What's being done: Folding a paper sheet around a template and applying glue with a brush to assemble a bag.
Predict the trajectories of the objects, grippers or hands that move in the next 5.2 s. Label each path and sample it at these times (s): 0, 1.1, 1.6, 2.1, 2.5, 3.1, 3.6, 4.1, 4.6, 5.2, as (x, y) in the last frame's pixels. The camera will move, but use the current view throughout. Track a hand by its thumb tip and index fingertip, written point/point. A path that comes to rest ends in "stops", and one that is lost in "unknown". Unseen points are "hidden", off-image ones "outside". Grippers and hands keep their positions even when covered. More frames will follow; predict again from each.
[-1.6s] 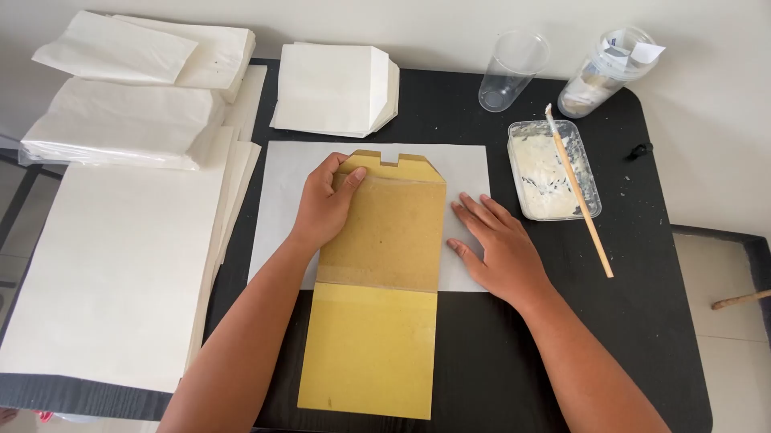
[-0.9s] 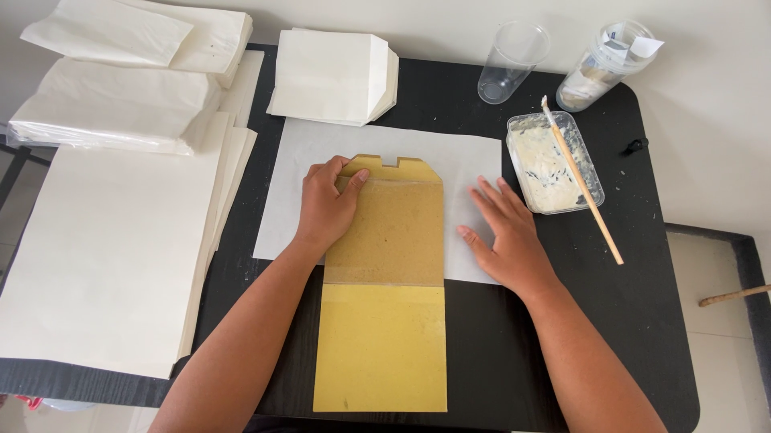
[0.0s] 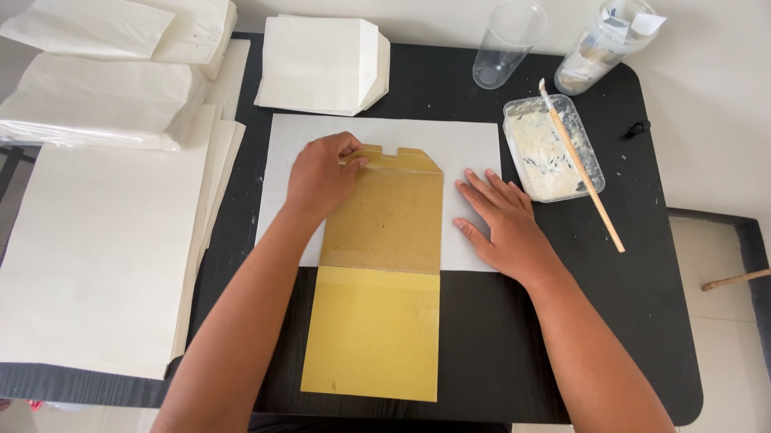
left hand: (361, 164)/(362, 158) (359, 157)/(357, 157) (361, 158)/(359, 159) (361, 159)/(362, 160) (361, 162)/(360, 161) (406, 205)/(405, 169) (413, 215)/(405, 169) stops
right hand: (457, 222)/(455, 185) (456, 222)/(455, 186) (456, 222)/(455, 186) (456, 222)/(455, 186) (456, 222)/(455, 186) (457, 223)/(455, 186) (457, 219)/(473, 173) (467, 210)/(485, 179) (469, 215)/(483, 193) (492, 206)/(492, 222)

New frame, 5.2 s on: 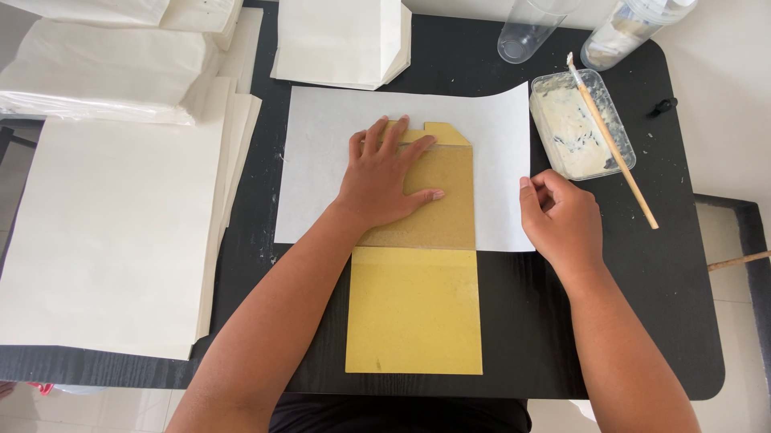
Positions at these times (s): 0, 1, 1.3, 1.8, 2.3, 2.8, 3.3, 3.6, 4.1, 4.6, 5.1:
white paper sheet: (408, 166) (379, 163) (378, 163) (379, 164) (380, 164) (381, 163) (382, 165) (378, 164) (375, 165) (387, 178) (388, 180)
left hand: (440, 192)/(431, 141) (409, 162)/(424, 135) (425, 171)/(421, 138) (427, 176)/(423, 138) (477, 168)/(483, 135) (477, 166)/(475, 124) (431, 233)/(439, 189) (427, 232)/(436, 190) (424, 233)/(423, 183) (439, 248)/(427, 193) (443, 247)/(430, 192)
right hand: (526, 183)/(523, 199) (416, 185)/(423, 203) (457, 204)/(453, 191) (463, 243)/(462, 205) (466, 241)/(462, 208) (467, 241)/(463, 207) (468, 237)/(465, 198) (461, 207)/(460, 164) (440, 148)/(458, 103) (437, 193)/(453, 153) (445, 174)/(460, 137)

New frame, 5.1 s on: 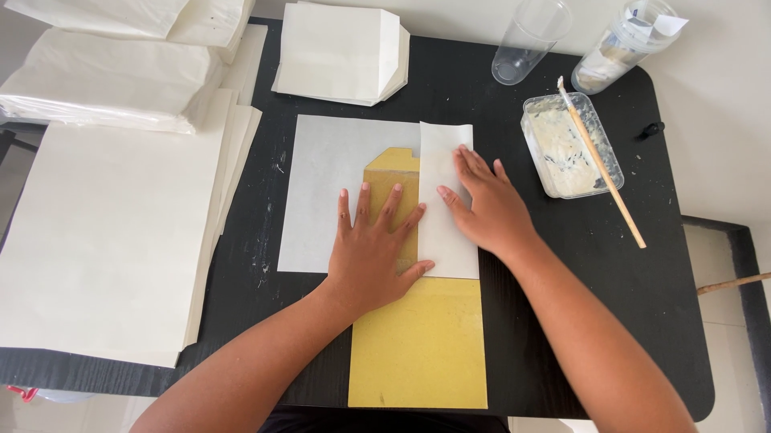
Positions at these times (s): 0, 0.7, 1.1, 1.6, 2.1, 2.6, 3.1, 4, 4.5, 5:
white paper sheet: (382, 195) (381, 194) (383, 194) (385, 193) (381, 192) (408, 197) (421, 196) (421, 196) (434, 198) (451, 199)
left hand: (433, 263)/(423, 208) (411, 231)/(392, 196) (336, 192)/(312, 152) (324, 180)/(276, 114) (302, 175)/(298, 195) (353, 152)/(352, 184) (414, 186)/(413, 206) (430, 210)/(417, 161) (443, 211)/(436, 159) (462, 204)/(450, 159)
right hand: (438, 191)/(454, 156) (418, 197)/(434, 156) (419, 196)/(435, 155) (419, 195)/(436, 157) (419, 195)/(436, 158) (421, 197)/(437, 159) (425, 197)/(437, 158) (427, 194)/(442, 154) (444, 207)/(456, 173) (452, 231)/(472, 191)

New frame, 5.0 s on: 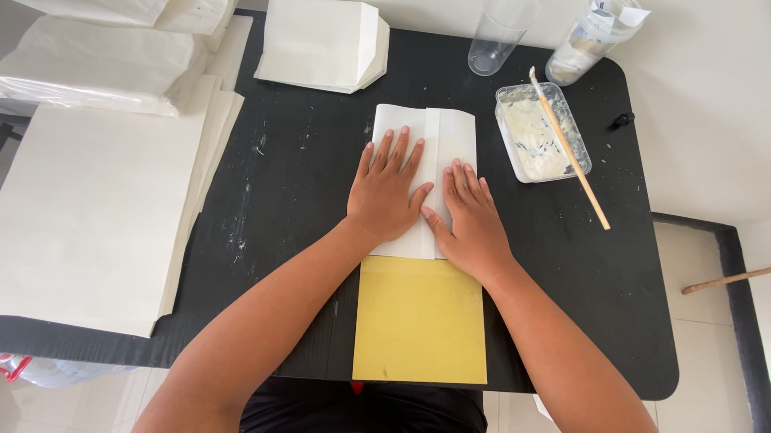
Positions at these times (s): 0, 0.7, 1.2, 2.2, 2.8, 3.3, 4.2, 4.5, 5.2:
left hand: (432, 185)/(423, 142) (433, 152)/(416, 107) (406, 250)/(420, 202) (450, 167)/(449, 120) (416, 237)/(430, 201) (456, 162)/(460, 130) (404, 225)/(404, 179) (399, 225)/(391, 171) (376, 205)/(365, 150)
right hand: (422, 210)/(444, 174) (426, 206)/(427, 180) (435, 205)/(428, 176) (425, 214)/(448, 173) (432, 211)/(448, 172) (432, 210)/(448, 173) (442, 214)/(433, 197) (444, 213)/(431, 197) (403, 238)/(371, 218)

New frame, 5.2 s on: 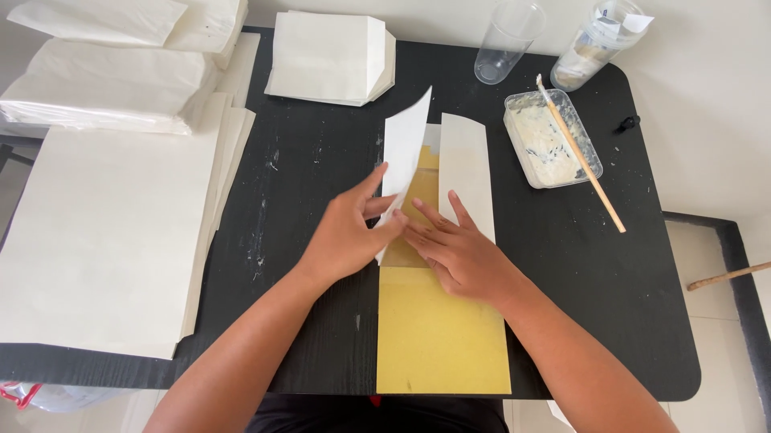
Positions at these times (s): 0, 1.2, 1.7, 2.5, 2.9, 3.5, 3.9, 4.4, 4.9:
white paper sheet: (436, 184) (402, 190) stops
wooden-handled glue brush: (579, 153) (579, 153) (579, 153) (579, 153) (576, 150) (630, 158) (678, 145) (649, 142) (658, 136)
left hand: (401, 218)/(384, 164) (440, 270)/(430, 226) (438, 267)/(430, 226) (438, 264)/(436, 221) stops

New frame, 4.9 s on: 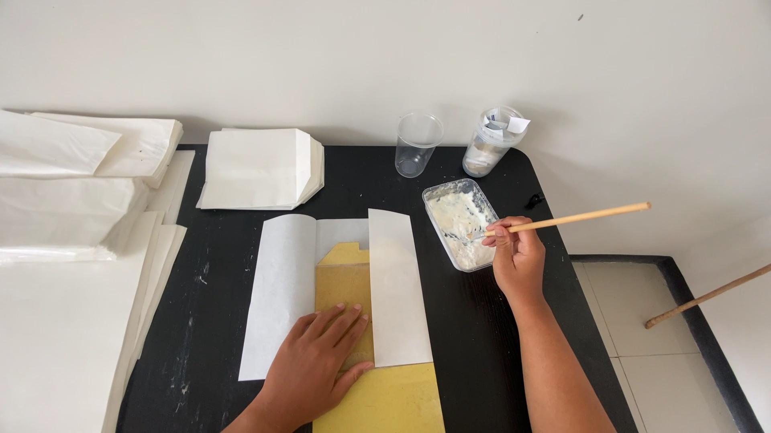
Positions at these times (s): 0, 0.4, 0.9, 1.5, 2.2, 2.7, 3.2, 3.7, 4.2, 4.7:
wooden-handled glue brush: (552, 223) (559, 232) (548, 236) (565, 227) (567, 207) (547, 184) (545, 188) (542, 186) (545, 187) (571, 207)
left hand: (374, 365)/(368, 318) (375, 365)/(379, 323) (385, 336)/(378, 323) (374, 339)/(372, 316) stops
right hand: (495, 229)/(493, 228) (493, 227)/(492, 222) (481, 232)/(487, 220) (506, 225)/(512, 215) (499, 224)/(502, 216) (484, 229)/(483, 212) (487, 225)/(495, 222) (487, 226)/(489, 223) (490, 224)/(490, 224) (529, 212)/(525, 218)

